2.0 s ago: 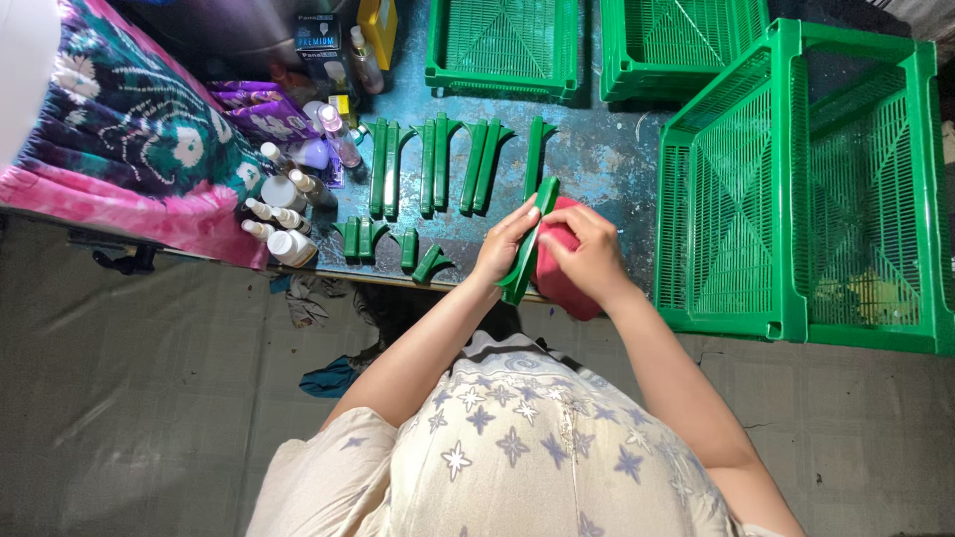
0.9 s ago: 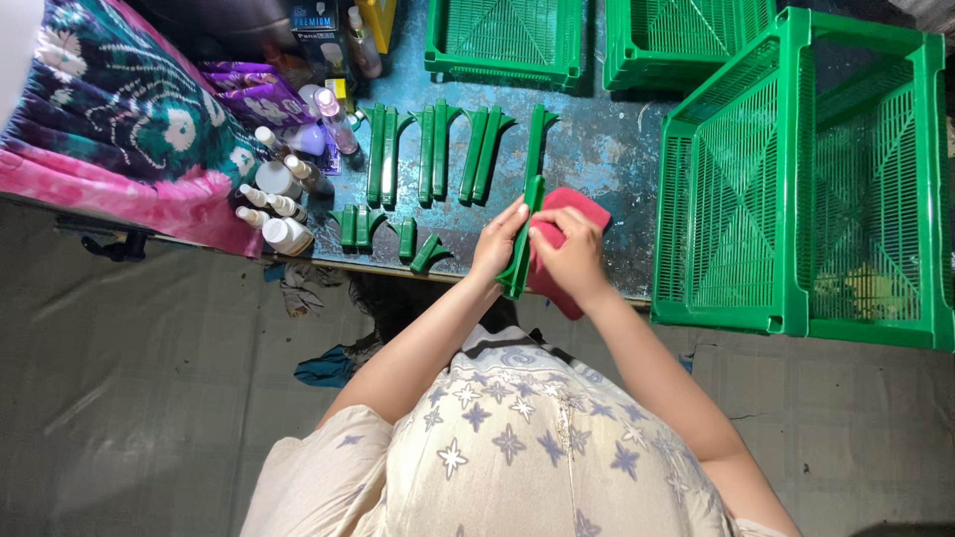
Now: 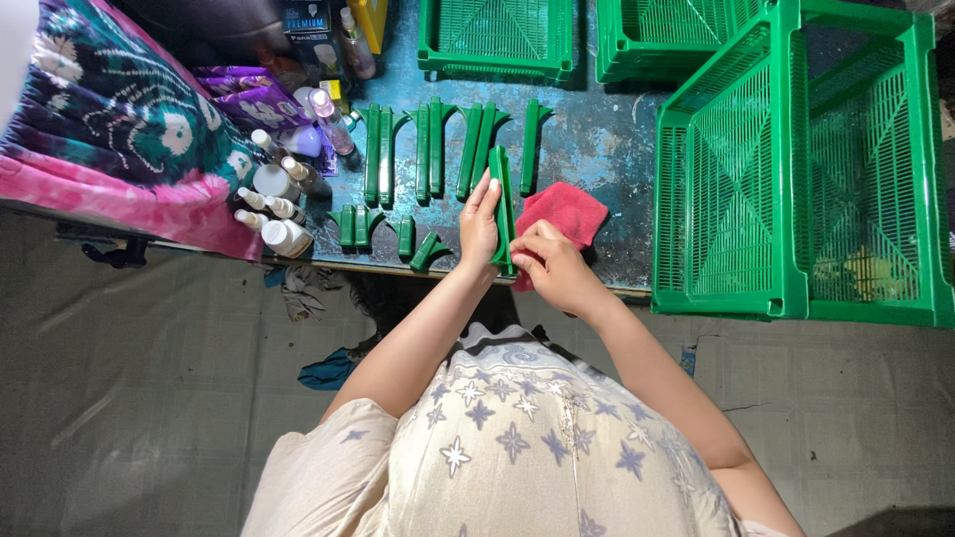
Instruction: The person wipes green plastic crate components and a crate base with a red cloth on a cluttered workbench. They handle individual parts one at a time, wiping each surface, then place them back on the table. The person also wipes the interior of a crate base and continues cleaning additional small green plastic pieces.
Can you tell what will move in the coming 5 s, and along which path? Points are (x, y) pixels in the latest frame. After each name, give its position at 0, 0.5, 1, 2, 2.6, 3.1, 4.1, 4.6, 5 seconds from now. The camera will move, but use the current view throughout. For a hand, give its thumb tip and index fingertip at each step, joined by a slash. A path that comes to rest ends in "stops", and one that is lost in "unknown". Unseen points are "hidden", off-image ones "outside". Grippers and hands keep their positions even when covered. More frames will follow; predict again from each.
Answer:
long green plastic post: (501, 210) (498, 198) (496, 195) (509, 190) (530, 190) (540, 207) (552, 223) (535, 198) (548, 220)
red cloth: (558, 227) (557, 228) (555, 229) (556, 235) (561, 239) (561, 246) (578, 236) (561, 228) (572, 232)
left hand: (494, 184)/(495, 169) (484, 174)/(491, 156) (484, 171)/(482, 149) (489, 171)/(491, 159) (513, 168)/(525, 154) (530, 181)/(543, 157) (566, 222)/(556, 174) (527, 188)/(529, 162) (549, 201)/(559, 173)
right hand: (516, 259)/(513, 252) (528, 270)/(520, 257) (518, 273)/(518, 259) (531, 257)/(533, 245) (552, 243)/(563, 228) (552, 192)/(564, 182) (583, 164)/(593, 159) (528, 238)/(534, 229) (582, 160)/(589, 150)

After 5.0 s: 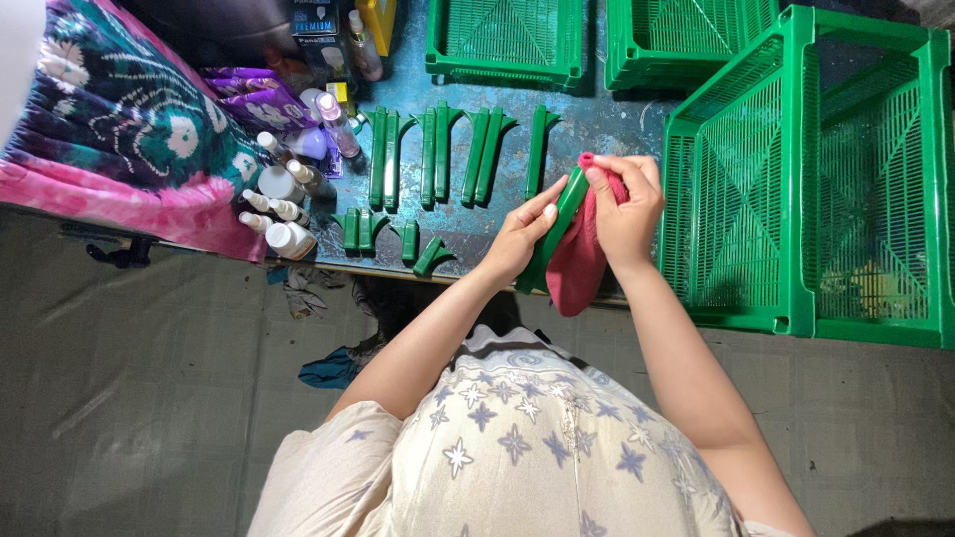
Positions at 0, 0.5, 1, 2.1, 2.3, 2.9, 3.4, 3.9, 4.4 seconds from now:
long green plastic post: (554, 227) (532, 203) (531, 207) (493, 180) (517, 172) (549, 208) (565, 165) (527, 132) (537, 108)
red cloth: (579, 243) (567, 232) (569, 235) (545, 260) (522, 252) (504, 247) (504, 247) (500, 237) (509, 240)
left hand: (555, 208)/(566, 180) (520, 187)/(534, 167) (522, 189)/(535, 169) (504, 189)/(490, 159) (515, 198)/(514, 165) (537, 216)/(565, 216) (559, 188)/(553, 159) (531, 163)/(513, 130) (538, 147)/(525, 116)
right hand: (590, 169)/(597, 160) (530, 252)/(525, 242) (539, 278)/(537, 266) (540, 263)/(547, 236) (524, 240)/(542, 216) (582, 248)/(586, 226) (560, 225)/(572, 212) (535, 216)/(546, 189) (532, 239)/(537, 228)

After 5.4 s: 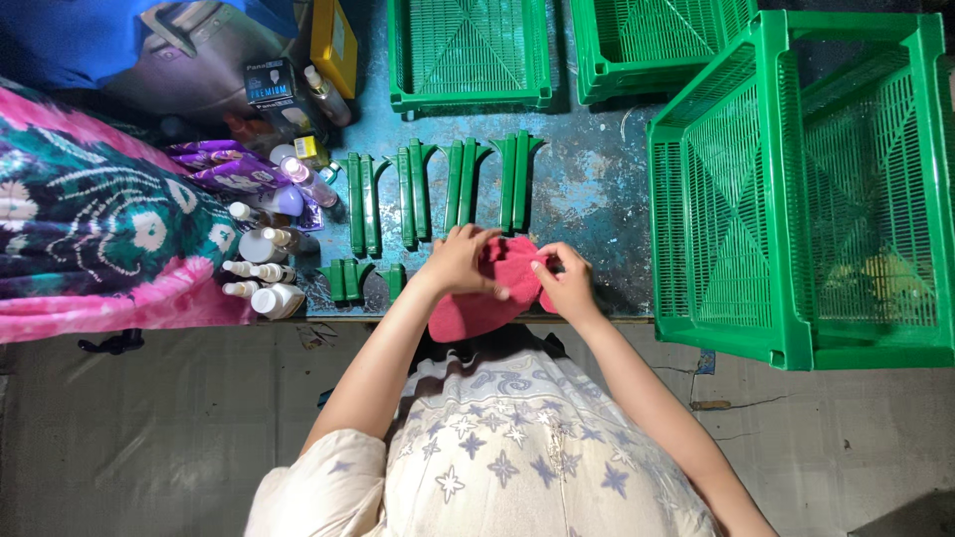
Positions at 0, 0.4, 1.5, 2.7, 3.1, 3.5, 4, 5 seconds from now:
red cloth: (492, 289) (496, 291) (523, 295) stops
green mesh tray: (716, 209) (716, 209) (678, 196) (684, 192) (684, 187) (721, 180) (705, 121) (787, 196)
green mesh tray with attached posts: (865, 203) (865, 203) (816, 213) (817, 215) (815, 214) (899, 206) (899, 172) outside
left hand: (499, 298)/(498, 232) (492, 289)/(486, 261) (742, 429)/(760, 400) (736, 185)/(707, 136) (729, 182)/(735, 151) (785, 235)/(809, 136) (658, 235)/(676, 187) (736, 262)/(756, 201)
right hand: (535, 265)/(541, 256) (524, 283)/(532, 249) (738, 400)/(774, 377) (900, 249)/(938, 223) (897, 251)/(929, 234) (939, 276)/outside (765, 276)/(809, 286) (818, 306)/(867, 300)

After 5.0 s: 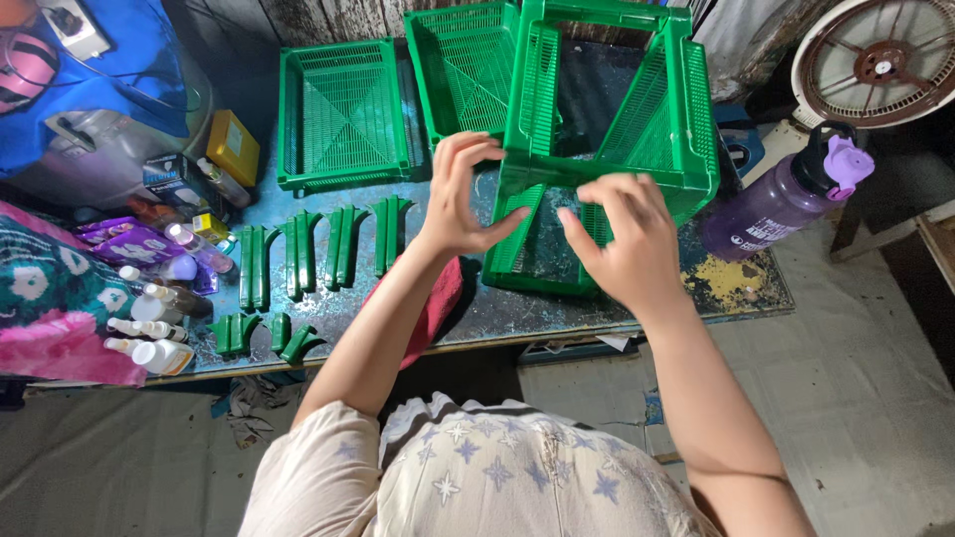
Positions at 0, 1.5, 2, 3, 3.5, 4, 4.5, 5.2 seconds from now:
green mesh tray: (524, 149) (519, 146) (544, 178) (544, 227) (558, 245) (551, 255) (543, 255) (535, 231)
green mesh tray with attached posts: (649, 149) (648, 154) (675, 196) (649, 234) (667, 245) (663, 259) (672, 260) (646, 229)
left hand: (523, 208)/(498, 153) (522, 91)/(517, 96) (542, 202)/(534, 168) (538, 332)/(518, 326) (568, 348)/(537, 317) (571, 352)/(563, 336) (568, 361)/(529, 340) (533, 236)/(524, 219)
right hand: (565, 215)/(589, 202) (678, 121)/(693, 75) (701, 224)/(745, 168) (630, 348)/(641, 346) (598, 346)/(610, 321) (562, 350)/(589, 332) (566, 364)/(601, 338) (668, 232)/(674, 214)

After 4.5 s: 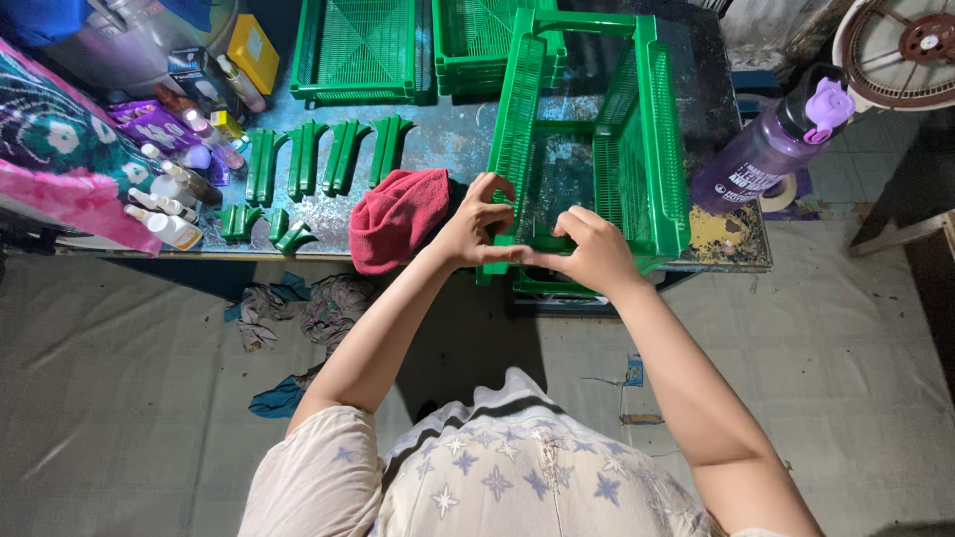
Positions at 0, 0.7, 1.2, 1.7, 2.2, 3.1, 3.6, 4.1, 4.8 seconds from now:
green mesh tray: (513, 142) (519, 146) (514, 125) (505, 81) (503, 84) (504, 118) (496, 123) (492, 122) (487, 124)
green mesh tray with attached posts: (637, 149) (629, 150) (633, 134) (638, 97) (642, 95) (637, 124) (633, 124) (635, 120) (666, 126)
left hand: (527, 253)/(492, 231) (515, 150)/(510, 135) (519, 144)/(520, 117) (518, 172)/(502, 134) (493, 201)/(478, 179) (488, 214)/(456, 164) (509, 150)/(507, 105) (511, 149)/(484, 124) (509, 151)/(479, 135)
right hand: (526, 259)/(563, 238) (651, 157)/(659, 139) (671, 159)/(678, 127) (664, 169)/(680, 129) (618, 206)/(627, 190) (590, 222)/(609, 232) (499, 144)/(525, 106) (501, 150)/(529, 125) (544, 155)/(606, 134)

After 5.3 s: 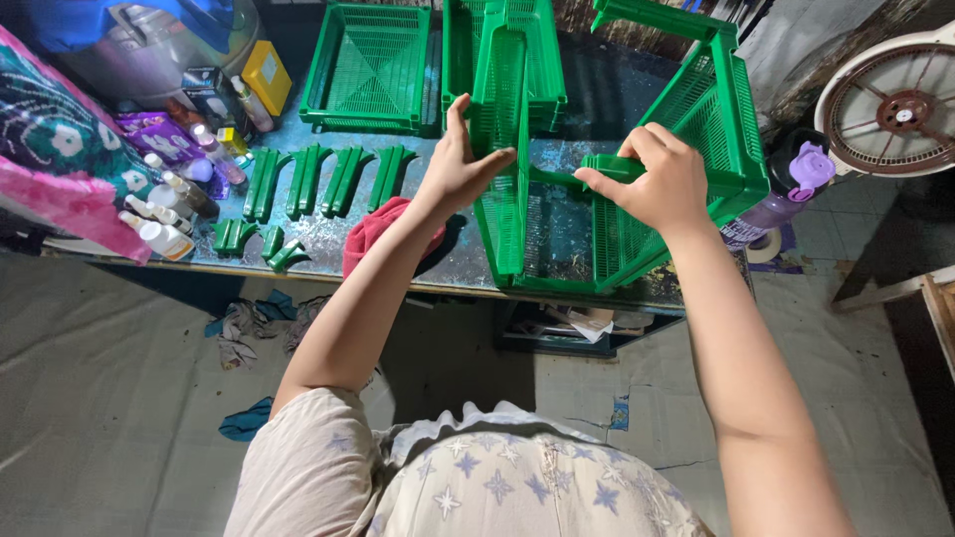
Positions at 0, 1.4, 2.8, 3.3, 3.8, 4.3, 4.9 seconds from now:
red cloth: (382, 236) (382, 236) (382, 236) (395, 175) (307, 57) (306, 93) (299, 111)
green mesh tray: (501, 146) (381, 154) (323, 186) (298, 161) (349, 144) (405, 164) (431, 170)
green mesh tray with attached posts: (680, 161) (659, 158) stops
left hand: (511, 152)/(465, 85) (414, 281)/(428, 249) (256, 261)/(245, 253) (250, 246)/(235, 239) (263, 201)/(259, 190) (310, 213)/(304, 194) (321, 216)/(319, 197)
right hand: (579, 175)/(632, 164) (439, 221)/(467, 190) (454, 214)/(453, 176) (450, 205)/(455, 190) (462, 140)/(499, 102) (375, 182)/(410, 121) (382, 186)/(397, 165)

